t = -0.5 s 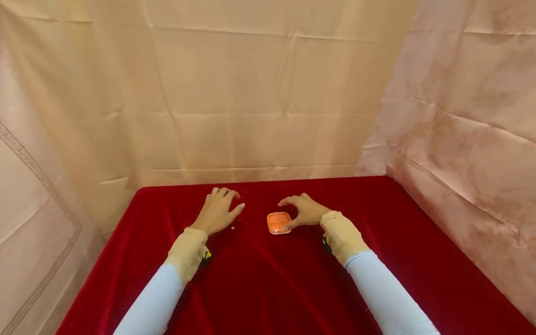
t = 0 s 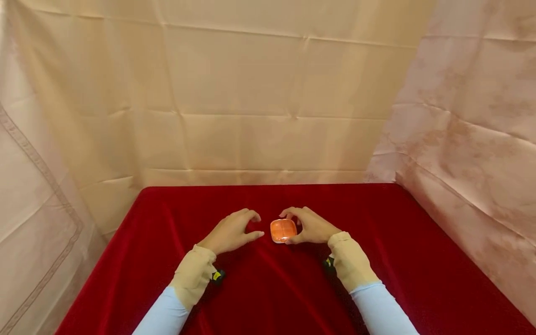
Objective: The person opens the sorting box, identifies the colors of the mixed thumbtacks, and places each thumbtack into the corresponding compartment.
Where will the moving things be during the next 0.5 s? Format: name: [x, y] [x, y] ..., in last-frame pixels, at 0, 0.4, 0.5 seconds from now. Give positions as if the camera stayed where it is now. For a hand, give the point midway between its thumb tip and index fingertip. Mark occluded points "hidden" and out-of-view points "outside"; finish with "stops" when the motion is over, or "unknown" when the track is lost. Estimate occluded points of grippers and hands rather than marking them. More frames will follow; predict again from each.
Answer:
orange sorting box with clear lid: [283, 231] [268, 251] [269, 252]
left hand: [263, 228] [269, 254] [269, 256]
right hand: [284, 231] [271, 250] [271, 251]

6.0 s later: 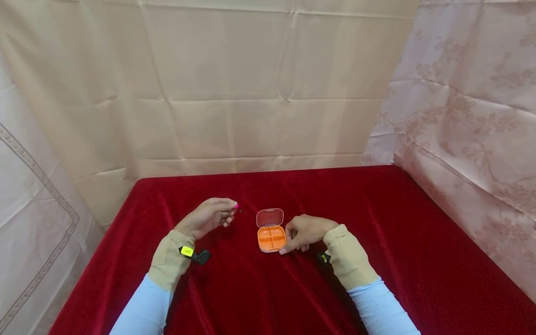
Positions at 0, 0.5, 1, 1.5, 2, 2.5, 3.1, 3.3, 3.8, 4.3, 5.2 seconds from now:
pink thumbtack: [236, 206] [236, 207] [237, 212] [242, 213] [242, 213] [244, 213] [249, 216] [250, 217] [253, 219] [257, 221] [262, 223]
left hand: [237, 207] [237, 208] [237, 210] [244, 213] [244, 213] [245, 213] [249, 216] [250, 217] [253, 219] [257, 220] [263, 223]

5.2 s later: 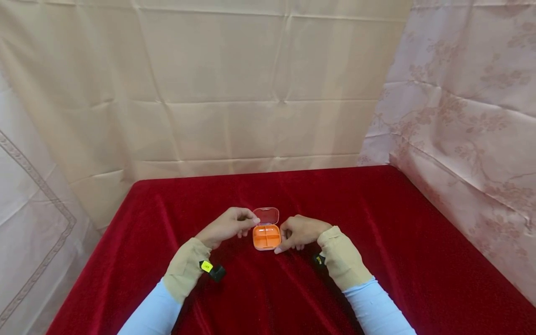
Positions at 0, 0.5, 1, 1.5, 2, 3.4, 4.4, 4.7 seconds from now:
pink thumbtack: [258, 223] [259, 224] [262, 226] [264, 227] [265, 229] [271, 236] stops
left hand: [259, 223] [261, 224] [263, 226] [264, 226] [265, 228] [271, 233] [274, 236] [274, 238]

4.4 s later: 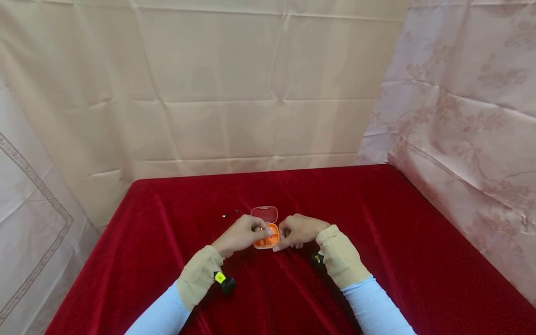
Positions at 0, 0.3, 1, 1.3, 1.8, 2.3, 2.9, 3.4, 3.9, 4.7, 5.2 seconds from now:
black thumbtack: [225, 215] [225, 215] [225, 215] [225, 215] [225, 215] [225, 215] [225, 215] [225, 215] [226, 215] [222, 204] [216, 196]
left hand: [272, 235] [273, 236] [272, 238] [273, 239] [274, 241] [274, 242] [271, 238] [223, 212] [225, 216] [222, 206] [218, 199]

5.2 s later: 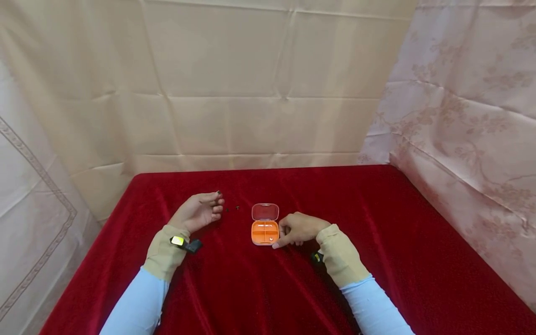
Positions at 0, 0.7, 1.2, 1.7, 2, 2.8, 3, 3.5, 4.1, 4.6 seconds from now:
black thumbtack: [219, 193] [229, 198] [235, 202] [239, 204] [238, 203] [242, 207] [243, 207] [244, 209] stops
left hand: [220, 195] [228, 201] [233, 207] [239, 209] [236, 207] [242, 210] [243, 210] [244, 212] stops

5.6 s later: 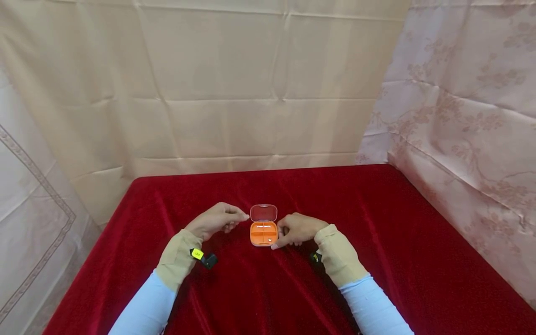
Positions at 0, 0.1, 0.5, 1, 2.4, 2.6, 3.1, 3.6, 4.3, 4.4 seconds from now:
black thumbtack: [248, 219] [249, 220] [249, 221] [251, 224] [256, 231] [256, 232] [256, 234] [256, 235] [257, 239] [257, 240]
left hand: [247, 221] [247, 221] [249, 222] [251, 224] [256, 230] [256, 231] [257, 232] [258, 234] stops

